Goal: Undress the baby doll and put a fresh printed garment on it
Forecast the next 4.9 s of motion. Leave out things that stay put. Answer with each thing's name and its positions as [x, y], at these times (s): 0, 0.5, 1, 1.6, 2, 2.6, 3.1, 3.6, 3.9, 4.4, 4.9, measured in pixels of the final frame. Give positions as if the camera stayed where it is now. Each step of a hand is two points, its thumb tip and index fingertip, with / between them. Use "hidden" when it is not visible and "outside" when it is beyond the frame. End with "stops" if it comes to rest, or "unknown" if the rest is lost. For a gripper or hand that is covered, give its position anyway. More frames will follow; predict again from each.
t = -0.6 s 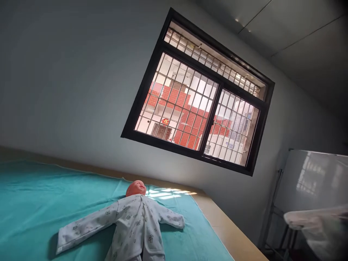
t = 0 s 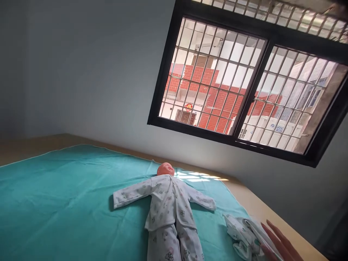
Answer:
left hand: [174, 165]/[174, 167] [164, 195]/[163, 204] [168, 177]/[171, 174] [168, 178]/[170, 177] [171, 180]/[173, 178] [172, 185]/[173, 183] [170, 187]/[173, 185] [169, 187]/[172, 188] [170, 187]/[174, 189] [172, 201]/[178, 196] [173, 199]/[177, 197]

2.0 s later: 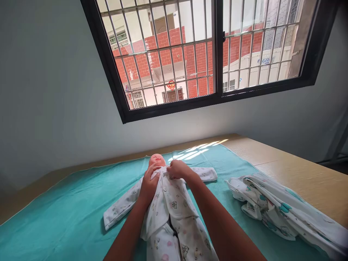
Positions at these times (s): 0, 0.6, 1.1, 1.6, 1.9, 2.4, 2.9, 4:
left hand: [158, 174]/[161, 171] [160, 179]/[162, 176] [160, 181]/[164, 177] [158, 182]/[162, 182] [158, 182]/[162, 183] [162, 197]/[167, 189] [162, 196]/[167, 190] [164, 196]/[165, 195]
right hand: [167, 171]/[169, 177] [165, 179]/[166, 184] [168, 177]/[169, 182] [171, 176]/[171, 179] [170, 182]/[173, 184] [167, 198]/[169, 201] [171, 194]/[173, 202] [170, 193]/[170, 199]

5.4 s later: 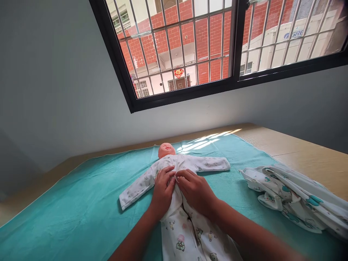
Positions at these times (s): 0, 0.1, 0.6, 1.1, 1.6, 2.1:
white printed baby shirt: [176, 175] [176, 176] [176, 176] [177, 176] [202, 173] [202, 167]
left hand: [174, 177]/[179, 173] [174, 178]/[179, 174] [175, 177]/[178, 178] [178, 180]/[176, 184] [171, 174]/[168, 172] [142, 178]/[147, 173]
right hand: [181, 181]/[178, 185] [180, 182]/[178, 187] [183, 178]/[179, 180] [183, 175]/[182, 173] [226, 168]/[223, 167] [183, 176]/[180, 164]

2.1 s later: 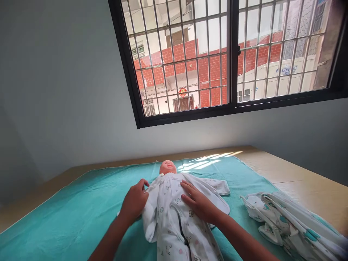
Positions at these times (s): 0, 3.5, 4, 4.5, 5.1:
baby doll: [172, 191] [182, 175] [179, 178] [175, 181] [171, 185]
white printed baby shirt: [201, 188] [204, 193] [204, 190] [205, 191] [202, 196]
left hand: [142, 195]/[148, 190] [196, 183]/[195, 179] unknown
right hand: [182, 196]/[180, 183] [224, 183]/[226, 185] [229, 179]/[227, 183] [239, 178]/[235, 182] [239, 180]/[236, 184]

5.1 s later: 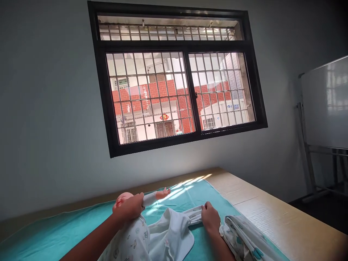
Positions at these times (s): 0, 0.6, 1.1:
baby doll: [130, 225] [142, 221] [137, 224]
white printed baby shirt: [173, 232] [188, 223] [188, 223]
white printed baby pants: [132, 246] [132, 246] [115, 234]
left hand: [144, 207]/[144, 206] [145, 214]/[147, 211] [127, 229]/[127, 224]
right hand: [204, 206]/[203, 210] [163, 216]/[163, 211] [150, 232]/[154, 227]

